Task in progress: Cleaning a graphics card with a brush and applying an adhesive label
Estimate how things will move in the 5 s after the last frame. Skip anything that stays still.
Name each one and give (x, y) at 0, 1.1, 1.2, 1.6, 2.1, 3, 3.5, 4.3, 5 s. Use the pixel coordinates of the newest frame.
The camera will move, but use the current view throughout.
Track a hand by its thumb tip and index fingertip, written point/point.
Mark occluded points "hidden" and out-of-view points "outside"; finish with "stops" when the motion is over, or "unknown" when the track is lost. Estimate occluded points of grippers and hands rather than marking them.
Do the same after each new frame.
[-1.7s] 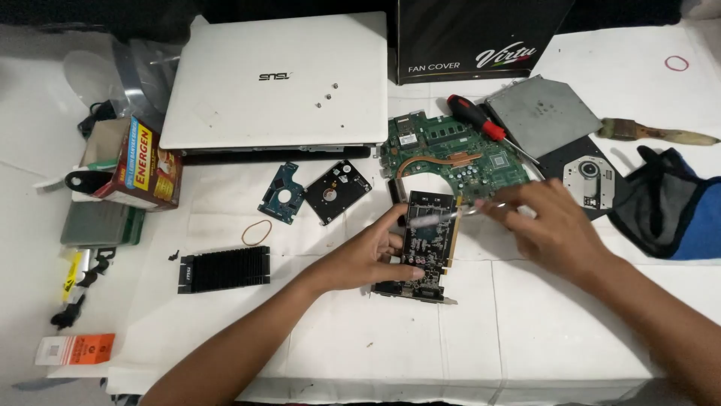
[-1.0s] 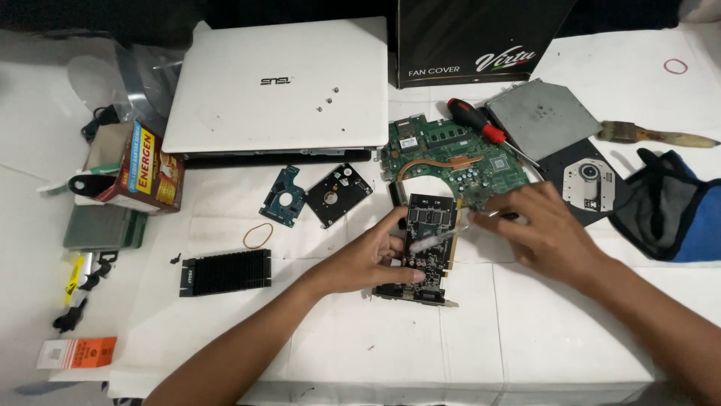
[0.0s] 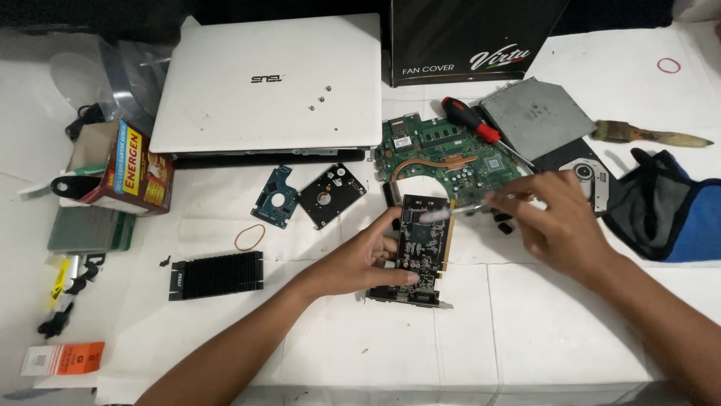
clear-handled toothbrush: (473, 208) (478, 206) (468, 218) (469, 219) (460, 235) (461, 231) (460, 236) (455, 243) (452, 231)
right hand: (522, 201)/(492, 201) (526, 197)/(494, 199) (510, 220)/(481, 209) (508, 216)/(485, 219) (490, 231)/(475, 232) (489, 232)/(473, 222) (483, 232)/(477, 235) (482, 240)/(467, 240) (495, 234)/(448, 233)

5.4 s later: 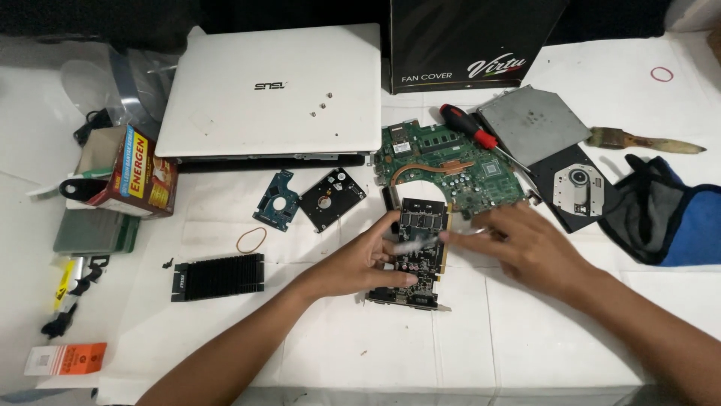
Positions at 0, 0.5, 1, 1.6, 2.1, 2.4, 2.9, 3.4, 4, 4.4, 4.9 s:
clear-handled toothbrush: (448, 237) (447, 241) (463, 211) (443, 246) (454, 229) (458, 222) (466, 232) (464, 236) (487, 205) (494, 211) (487, 210)
right hand: (490, 242)/(447, 236) (483, 250)/(445, 239) (520, 215)/(471, 207) (486, 247)/(442, 245) (496, 244)/(457, 225) (519, 222)/(463, 220) (488, 226)/(481, 222) (481, 235)/(475, 226) (508, 200)/(506, 198) (509, 203)/(512, 205) (506, 202)/(510, 204)

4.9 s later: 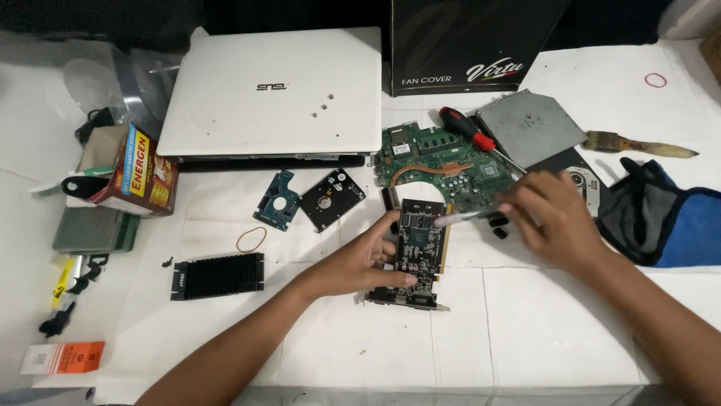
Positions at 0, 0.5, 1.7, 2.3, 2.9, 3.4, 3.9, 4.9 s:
clear-handled toothbrush: (484, 212) (476, 228) (471, 234) (454, 263) (452, 270) (455, 263) (471, 239) (466, 242)
left hand: (403, 281)/(399, 218) (403, 242)/(393, 202) (410, 245)/(407, 219) (402, 245)/(405, 218) (402, 244)/(403, 221) (401, 244)/(403, 220) (404, 244)/(403, 219) (407, 244)/(407, 221)
right hand: (503, 204)/(507, 206) (491, 222)/(491, 220) (485, 229)/(491, 227) (464, 255)/(472, 255) (460, 264)/(466, 262) (468, 255)/(472, 254) (485, 232)/(492, 231) (475, 239)/(482, 237)

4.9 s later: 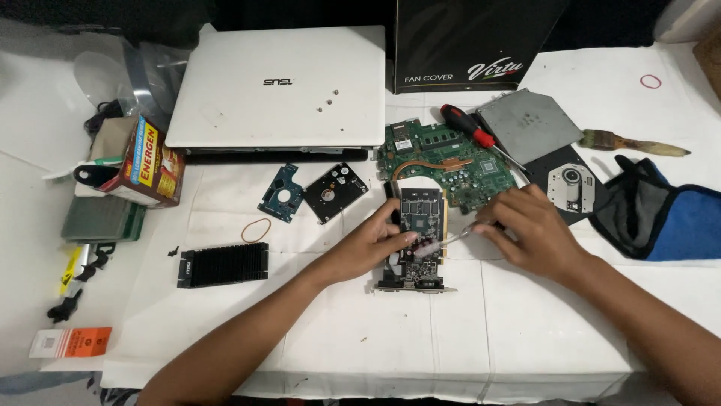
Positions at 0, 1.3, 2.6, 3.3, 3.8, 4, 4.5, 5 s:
clear-handled toothbrush: (465, 232) (456, 250) (457, 246) (468, 237) (459, 249) (465, 236) stops
right hand: (474, 229)/(480, 227) (465, 243)/(471, 241) (465, 240)/(472, 238) (475, 230)/(484, 228) (465, 241)/(472, 238) (475, 229)/(480, 228) (473, 226)/(479, 226) (476, 225)/(486, 226)

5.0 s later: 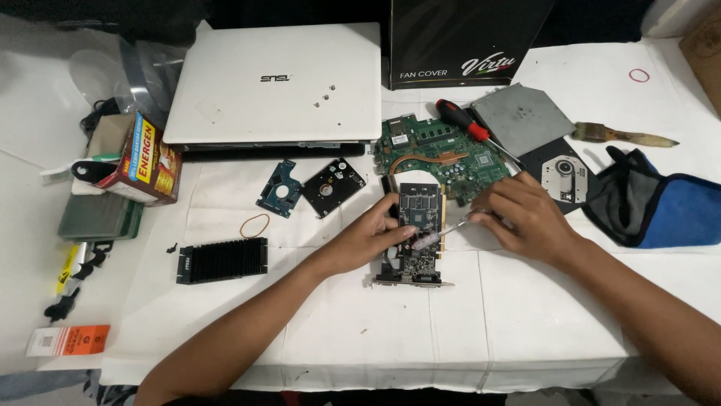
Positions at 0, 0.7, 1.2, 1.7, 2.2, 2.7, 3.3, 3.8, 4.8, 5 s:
clear-handled toothbrush: (462, 224) (453, 235) (458, 233) (454, 236) (454, 235) (454, 231) (463, 217) (449, 229) (468, 201) (443, 230)
left hand: (406, 229)/(406, 209) (414, 228)/(414, 207) (411, 226)/(412, 205) (402, 226)/(407, 206) (392, 221)/(399, 210) (397, 223)/(403, 206) (402, 224)/(409, 204) (397, 222)/(402, 205) (401, 218)/(400, 195) (400, 217)/(401, 196)
right hand: (472, 216)/(483, 217) (459, 229)/(469, 228) (466, 225)/(474, 224) (464, 229)/(471, 228) (462, 229)/(470, 227) (463, 224)/(472, 223) (473, 212)/(484, 211) (459, 224)/(469, 223) (486, 198)/(488, 193) (465, 229)/(458, 221)

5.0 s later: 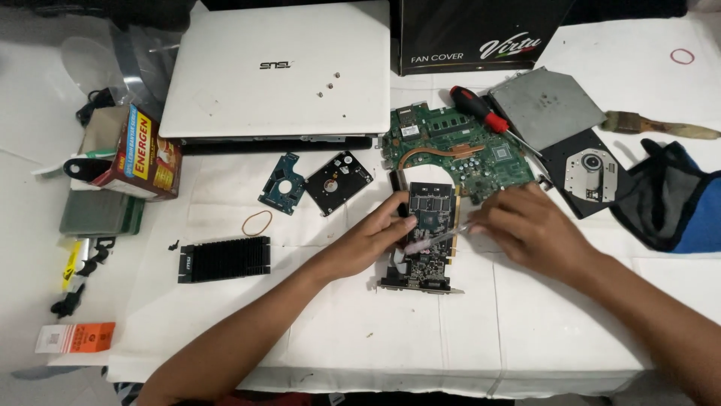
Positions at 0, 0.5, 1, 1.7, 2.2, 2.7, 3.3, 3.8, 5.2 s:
clear-handled toothbrush: (456, 231) (488, 199) (451, 246) (460, 255) (492, 219) (460, 255) (457, 246) (469, 222) (465, 226)
right hand: (481, 230)/(473, 222) (506, 198)/(511, 189) (475, 242)/(467, 237) (467, 252)/(474, 247) (502, 211)/(507, 209) (466, 249)/(477, 250) (465, 244)/(471, 233) (480, 218)/(491, 213) (477, 220)/(482, 218)

